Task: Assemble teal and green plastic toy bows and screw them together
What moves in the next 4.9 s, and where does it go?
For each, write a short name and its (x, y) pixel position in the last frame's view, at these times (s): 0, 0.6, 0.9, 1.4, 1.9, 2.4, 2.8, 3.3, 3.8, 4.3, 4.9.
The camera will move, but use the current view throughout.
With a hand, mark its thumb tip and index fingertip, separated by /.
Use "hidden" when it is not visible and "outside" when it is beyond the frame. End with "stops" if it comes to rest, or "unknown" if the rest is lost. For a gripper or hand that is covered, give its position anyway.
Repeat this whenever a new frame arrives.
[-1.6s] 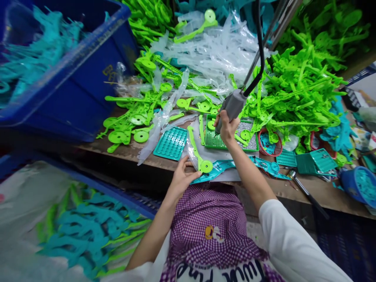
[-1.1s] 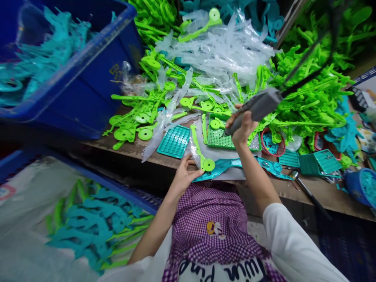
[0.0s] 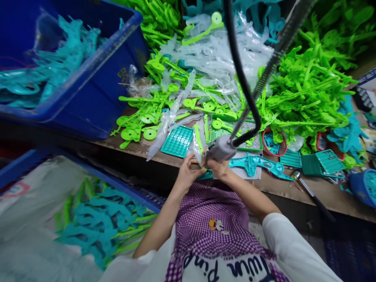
grey electric screwdriver: (220, 150) (209, 31) stops
teal toy bow body: (247, 164) (235, 162) (220, 163) (220, 160) (227, 159) (228, 161) (224, 159) (226, 162) (231, 161) (227, 162) (225, 162)
green bow limb with clear blade: (199, 145) (187, 157) (182, 156) stops
left hand: (207, 171)/(197, 154) (192, 173)/(180, 158) (180, 167)/(170, 154) (240, 155)/(252, 155) (236, 155)/(239, 156) (239, 164)/(247, 151) (240, 175)/(242, 172) (256, 144)/(254, 144) (248, 183)/(249, 182) (232, 177)/(234, 177) (227, 179)/(230, 178)
right hand: (199, 164)/(202, 162) (199, 174)/(198, 161) (221, 169)/(218, 163) (279, 176)/(274, 175) (281, 178)/(278, 176) (267, 171)/(266, 172) (257, 186)/(252, 186) (252, 169)/(248, 166) (269, 163)/(261, 160) (268, 161)/(256, 166) (243, 119)/(244, 124)

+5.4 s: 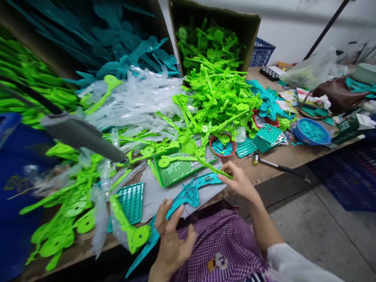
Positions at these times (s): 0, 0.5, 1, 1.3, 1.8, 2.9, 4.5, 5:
green bow limb with round hub: (206, 163) (228, 183) (238, 165) (249, 158) (238, 165) stops
left hand: (189, 213)/(184, 200) (221, 194)/(220, 195) (220, 179)/(219, 171) (219, 185)/(221, 174) (222, 186)/(228, 172) (222, 186)/(224, 173) (219, 188)/(222, 174) (224, 194)/(228, 184)
right hand: (212, 176)/(214, 173) (241, 160)/(242, 162) (232, 176)/(231, 176) (246, 167)/(247, 171) (235, 168)/(236, 174) (233, 179)/(229, 171) (242, 170)/(238, 171) (227, 210)/(226, 215)

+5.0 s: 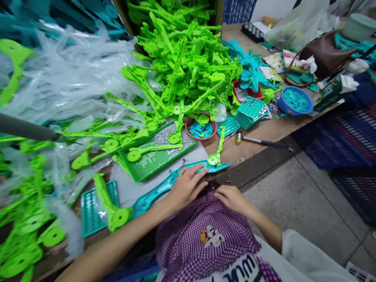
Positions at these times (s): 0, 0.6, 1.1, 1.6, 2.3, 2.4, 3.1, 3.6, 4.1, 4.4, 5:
teal toy bow body: (172, 180) (176, 177) (183, 176) stops
green bow limb with round hub: (219, 151) (219, 151) (220, 151) (218, 149) (220, 142) (221, 142) (221, 142) (219, 147) (219, 147) (218, 147) (218, 151)
left hand: (206, 180)/(210, 169) (215, 164)/(212, 174) (218, 156)/(219, 157) (197, 154)/(197, 159) (219, 152)/(221, 151) (219, 152)/(222, 151) (215, 154)/(217, 155) (216, 147)/(217, 146) (216, 143)/(216, 144) (219, 143)/(218, 143) (220, 144)/(221, 135)
right hand: (212, 192)/(212, 197) (225, 160)/(223, 158) (228, 148)/(226, 150) (217, 156)/(216, 160) (220, 150)/(220, 157) (221, 150)/(220, 157) (218, 152)/(217, 162) (221, 144)/(219, 145) (217, 147)/(216, 147) (220, 147)/(219, 144) (221, 132)/(220, 132)

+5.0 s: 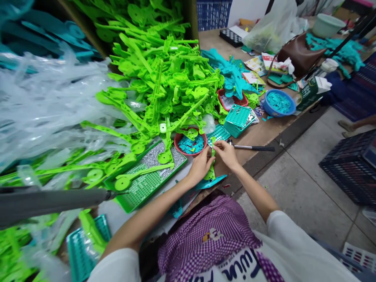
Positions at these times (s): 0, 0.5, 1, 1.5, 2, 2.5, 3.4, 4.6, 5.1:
teal toy bow body: (176, 207) (176, 207) (164, 202) (171, 196) stops
green bow limb with round hub: (211, 164) (212, 163) (211, 162) (211, 162) (213, 154) (214, 157) (213, 161) stops
left hand: (213, 157)/(212, 148) (211, 160)/(214, 150) (193, 195)/(188, 185) (181, 178)/(183, 177) (216, 166)/(215, 154) (214, 165)/(216, 162) (214, 160)/(215, 149) stops
right hand: (211, 146)/(211, 145) (216, 149)/(215, 149) (212, 152)/(215, 153) (217, 145)/(219, 147) (215, 148)/(214, 149) stops

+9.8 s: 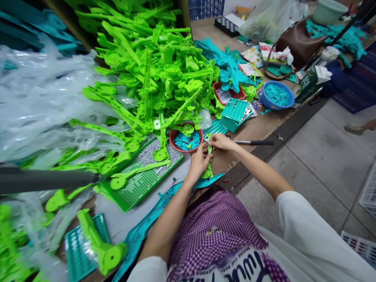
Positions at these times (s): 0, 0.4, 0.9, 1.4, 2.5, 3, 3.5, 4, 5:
left hand: (210, 155)/(208, 142) (211, 155)/(208, 143) (210, 155)/(209, 143) (210, 155)/(212, 150) (209, 152)/(208, 151) (207, 151)/(207, 150) (208, 153)/(208, 153) (208, 152)/(204, 154) (211, 162)/(208, 148)
right hand: (209, 143)/(208, 145) (209, 145)/(209, 146) (209, 143)/(209, 146) (210, 143)/(210, 143) (211, 148)/(212, 149) (208, 151)/(208, 150) (209, 151)/(208, 152) (208, 151)/(206, 151) (209, 144)/(210, 145)

